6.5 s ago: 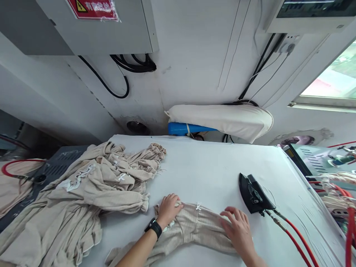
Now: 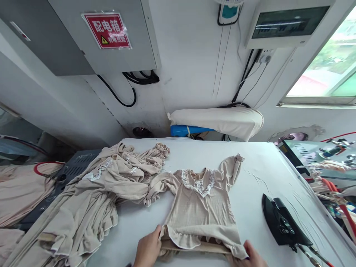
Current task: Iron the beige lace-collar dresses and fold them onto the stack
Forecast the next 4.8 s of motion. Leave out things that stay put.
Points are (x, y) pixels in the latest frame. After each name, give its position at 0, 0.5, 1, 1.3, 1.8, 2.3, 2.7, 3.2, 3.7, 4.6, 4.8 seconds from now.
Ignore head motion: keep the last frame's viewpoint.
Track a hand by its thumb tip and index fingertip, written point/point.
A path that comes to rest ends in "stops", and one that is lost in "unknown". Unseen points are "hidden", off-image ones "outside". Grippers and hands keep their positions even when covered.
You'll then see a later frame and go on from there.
beige lace-collar dress: (200, 208) (200, 168) (197, 211) (198, 210) (199, 213) (199, 211) stops
left hand: (158, 239)/(162, 230) (146, 178)/(149, 170) (158, 246)/(162, 239) (181, 252)/(185, 251) outside/(183, 263) (183, 251)/(185, 252) (175, 235)/(177, 240) (182, 237)/(183, 242) (187, 240)/(192, 242) (193, 239)/(194, 241) (198, 248)/(204, 245)

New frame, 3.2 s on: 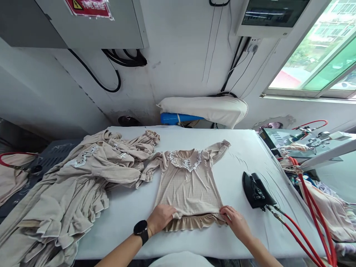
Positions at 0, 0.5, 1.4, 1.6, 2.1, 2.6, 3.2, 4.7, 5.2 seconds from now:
beige lace-collar dress: (188, 189) (187, 189) (188, 188) (187, 188) (187, 188) (187, 189) (189, 189) (189, 197) (188, 195)
left hand: (172, 213)/(173, 217) (177, 214)/(181, 215) (182, 213)/(183, 214) (186, 220)/(192, 217) (195, 223)/(197, 212) (192, 222)/(194, 224) (195, 224)/(195, 224) (142, 237)/(149, 236) (151, 224)/(149, 230)

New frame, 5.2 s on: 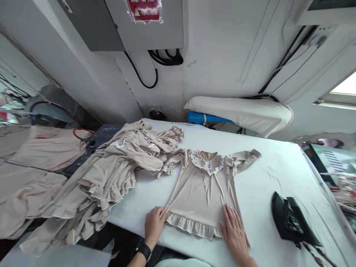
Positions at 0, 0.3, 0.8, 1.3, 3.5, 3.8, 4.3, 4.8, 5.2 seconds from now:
beige lace-collar dress: (205, 195) (207, 192) (208, 195) (204, 191) (203, 205) (209, 207) (215, 198) (207, 203) (203, 209)
black steam iron: (292, 220) (289, 214) (266, 217) (206, 224) (291, 200) (291, 200) (291, 200) (290, 196) (224, 192)
left hand: (167, 210)/(164, 215) (183, 210)/(183, 209) (203, 219)/(205, 219) (161, 215)/(159, 223) (168, 180)/(168, 180) (218, 182)/(216, 184) (220, 174)/(217, 176) (192, 178)/(198, 178) (195, 176)/(197, 177)
right hand: (218, 227)/(216, 212) (285, 211)/(291, 203) (262, 209)/(265, 207) (198, 221)/(204, 220) (264, 224)/(273, 219) (228, 183)/(232, 184) (229, 179)/(227, 178) (292, 188)/(293, 193) (223, 183)/(225, 181)

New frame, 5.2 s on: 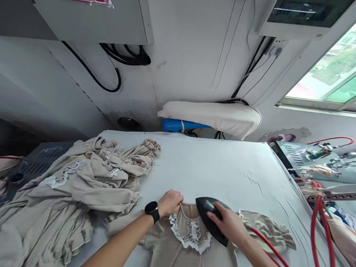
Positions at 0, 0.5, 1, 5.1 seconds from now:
beige lace-collar dress: (192, 251) (181, 254) (177, 251) hidden
black steam iron: (214, 220) (190, 223) (190, 208) hidden
beige lace-collar dress: (67, 187) (67, 187) (67, 187) (36, 226)
left hand: (179, 205)/(181, 205) (176, 200)/(176, 203) (160, 208)/(160, 210) outside
right hand: (212, 211)/(214, 205) (184, 228)/(188, 222) (182, 209)/(185, 204) unknown

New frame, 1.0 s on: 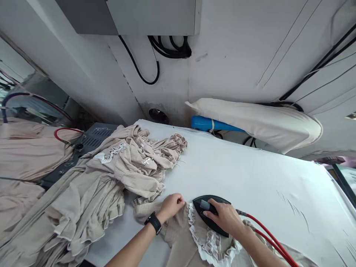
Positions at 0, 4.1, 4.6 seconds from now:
beige lace-collar dress: (110, 165) (80, 195) (82, 206)
left hand: (183, 203)/(183, 205) (44, 211)/(40, 214) outside

